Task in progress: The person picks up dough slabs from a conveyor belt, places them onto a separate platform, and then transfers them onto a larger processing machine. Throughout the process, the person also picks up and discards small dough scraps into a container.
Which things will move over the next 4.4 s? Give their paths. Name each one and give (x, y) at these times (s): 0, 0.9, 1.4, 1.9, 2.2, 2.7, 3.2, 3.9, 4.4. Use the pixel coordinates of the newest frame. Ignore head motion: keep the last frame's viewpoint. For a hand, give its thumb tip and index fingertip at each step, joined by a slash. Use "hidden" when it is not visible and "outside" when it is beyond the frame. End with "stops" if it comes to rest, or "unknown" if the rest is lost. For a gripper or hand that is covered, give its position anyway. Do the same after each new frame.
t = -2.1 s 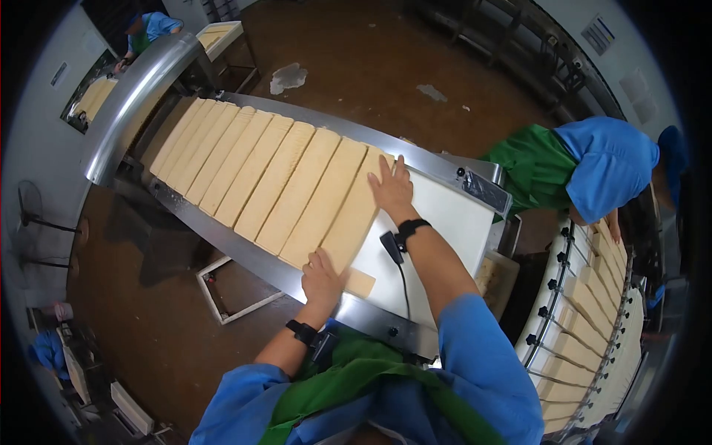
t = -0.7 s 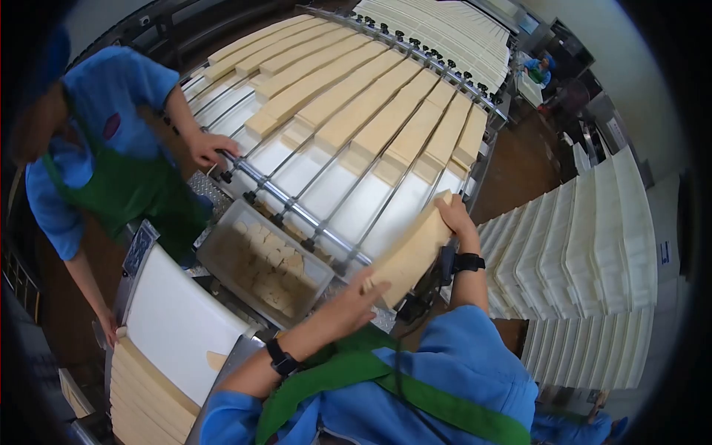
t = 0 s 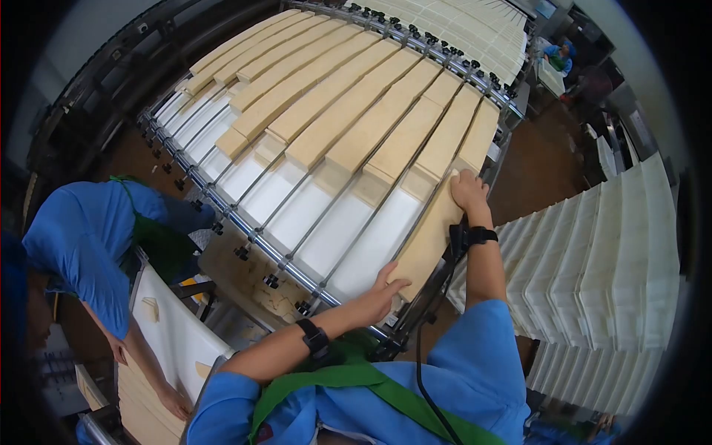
long beige dough slab: (432, 239) (412, 242) stops
long beige dough slab: (162, 381) (162, 381) (162, 381) (163, 364) (166, 369) (183, 333) (270, 293) (380, 249) (392, 228)
left hand: (386, 301)/(409, 283) (234, 321)/(219, 302) (184, 402)/(178, 415) (183, 396)/(174, 409) (183, 397)/(174, 409) (193, 382)/(177, 376) (238, 349)/(209, 321) (332, 319)/(343, 291) (309, 294)/(320, 265)
right hand: (456, 178)/(465, 170) (291, 246)/(291, 212) (184, 322)/(177, 311) (139, 362)/(128, 345) (131, 366)/(124, 349) (153, 304)/(154, 273) (307, 230)/(348, 213) (413, 182)/(422, 177) (403, 187)/(425, 170)

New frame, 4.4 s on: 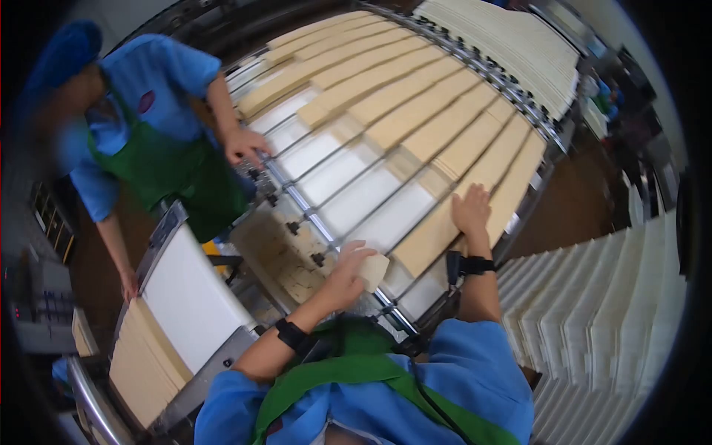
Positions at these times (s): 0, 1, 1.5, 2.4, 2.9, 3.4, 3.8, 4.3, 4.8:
long beige dough slab: (438, 231) (483, 178) stops
long beige dough slab: (147, 359) (147, 359) (154, 342) (168, 319) (230, 281) (369, 238) (388, 221) (400, 209) (412, 202)
small dough scrap: hidden hidden hidden hidden hidden (316, 285) (339, 265) (285, 261) hidden
left hand: (355, 278)/(373, 252) (184, 366)/(178, 366) (181, 365)/(169, 376) (191, 357)/(172, 351) (229, 318)/(202, 293) (325, 298)/(321, 265) (349, 276)/(349, 245) (292, 273)/(280, 247) (276, 316)/(275, 314)
right hand: (455, 196)/(475, 184) (233, 314)/(236, 309) (166, 335)/(162, 327) (155, 292)/(158, 264) (279, 223)/(316, 207) (422, 179)/(432, 184) (428, 178)/(443, 171) (379, 190)/(391, 176) (287, 265)/(289, 254)

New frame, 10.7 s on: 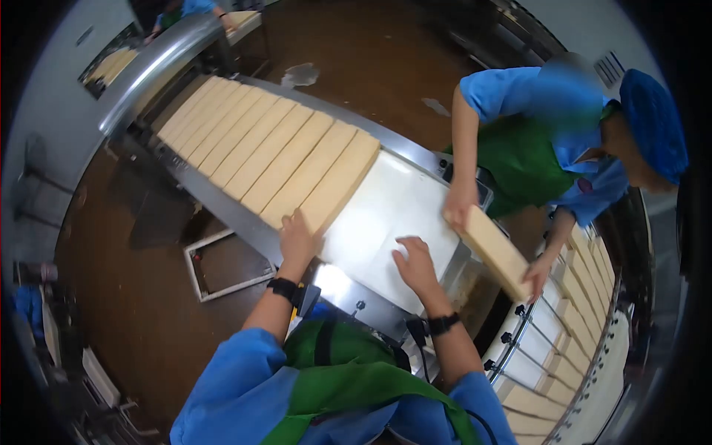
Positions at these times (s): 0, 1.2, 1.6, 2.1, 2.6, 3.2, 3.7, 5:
long beige dough slab: (339, 184) (457, 267) (532, 363) (538, 377) (529, 375) (545, 380) stops
long beige dough slab: (310, 172) (310, 172) (310, 172) (310, 172) (310, 172) (310, 172) (353, 187) (563, 330)
left hand: (323, 232)/(296, 210) (394, 278)/(401, 243) (498, 357)/(525, 336) (514, 369)/(529, 358) (518, 361)/(532, 347) (350, 251)/(323, 232) (334, 247)/(308, 224) (516, 318)/(540, 294)
right hand: (396, 254)/(399, 240) (475, 249)/(495, 263) (542, 363)/(536, 374) (546, 377)/(540, 381) (543, 374)/(546, 383) (481, 300)/(496, 284) (378, 182)/(396, 165) (564, 323)/(565, 339)

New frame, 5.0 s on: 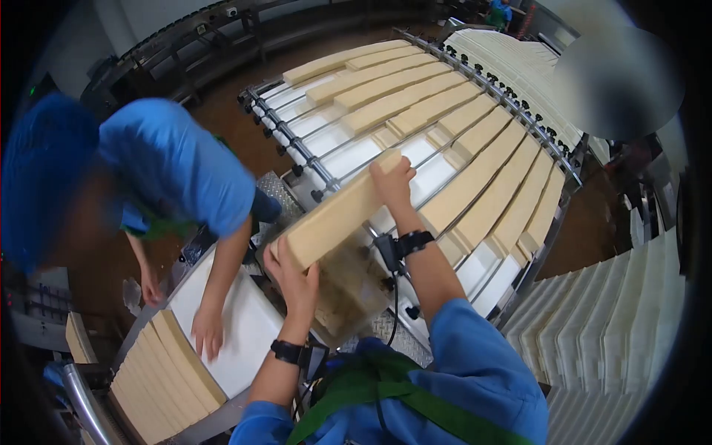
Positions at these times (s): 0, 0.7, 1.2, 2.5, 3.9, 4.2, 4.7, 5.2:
long beige dough slab: (339, 212) (389, 166) (406, 157) hidden hidden hidden hidden hidden
long beige dough slab: (170, 372) (170, 372) (170, 372) (185, 352) (334, 239) (397, 199) (420, 182) (446, 165)
small dough scrap: hidden (341, 191) (363, 181) hidden hidden hidden hidden hidden
left hand: (312, 264)/(283, 236) (349, 197)/(342, 175) (364, 190)/(360, 170) (218, 390)/(199, 399) (310, 292)/(281, 264) (371, 237)/(361, 207) (386, 217)/(380, 195) (359, 247)/(352, 220)
right hand: (374, 165)/(405, 158) (423, 133)/(431, 138) (428, 135)/(443, 126) (218, 333)/(208, 314) (374, 188)/(406, 178) (431, 163)/(436, 165) (444, 152)/(448, 154) (407, 221)/(411, 196)

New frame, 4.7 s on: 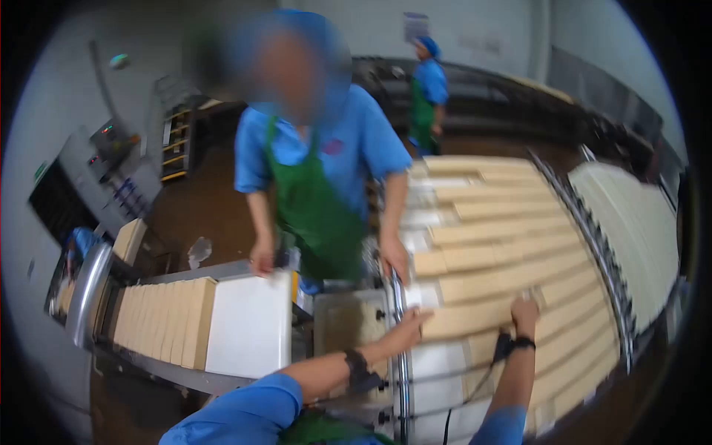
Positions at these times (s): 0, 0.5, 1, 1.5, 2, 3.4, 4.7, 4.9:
long beige dough slab: (473, 318) (500, 314) (500, 314) (500, 314) hidden hidden hidden hidden
long beige dough slab: (168, 320) (168, 320) (168, 320) (168, 320) (168, 320) (232, 323) outside (493, 443)
left hand: (421, 334)/(428, 313) (376, 344)/(385, 320) (296, 394)/(297, 392) (296, 389)/(298, 386) (221, 355)/(221, 351) (217, 359)/(204, 336) outside outside
right hand: (516, 298)/(520, 301) (432, 347)/(452, 328) (363, 360)/(372, 347) (368, 355)/(374, 352) (367, 351)/(375, 347) (243, 293)/(263, 282) (538, 409)/(544, 411) (546, 411)/(552, 409)

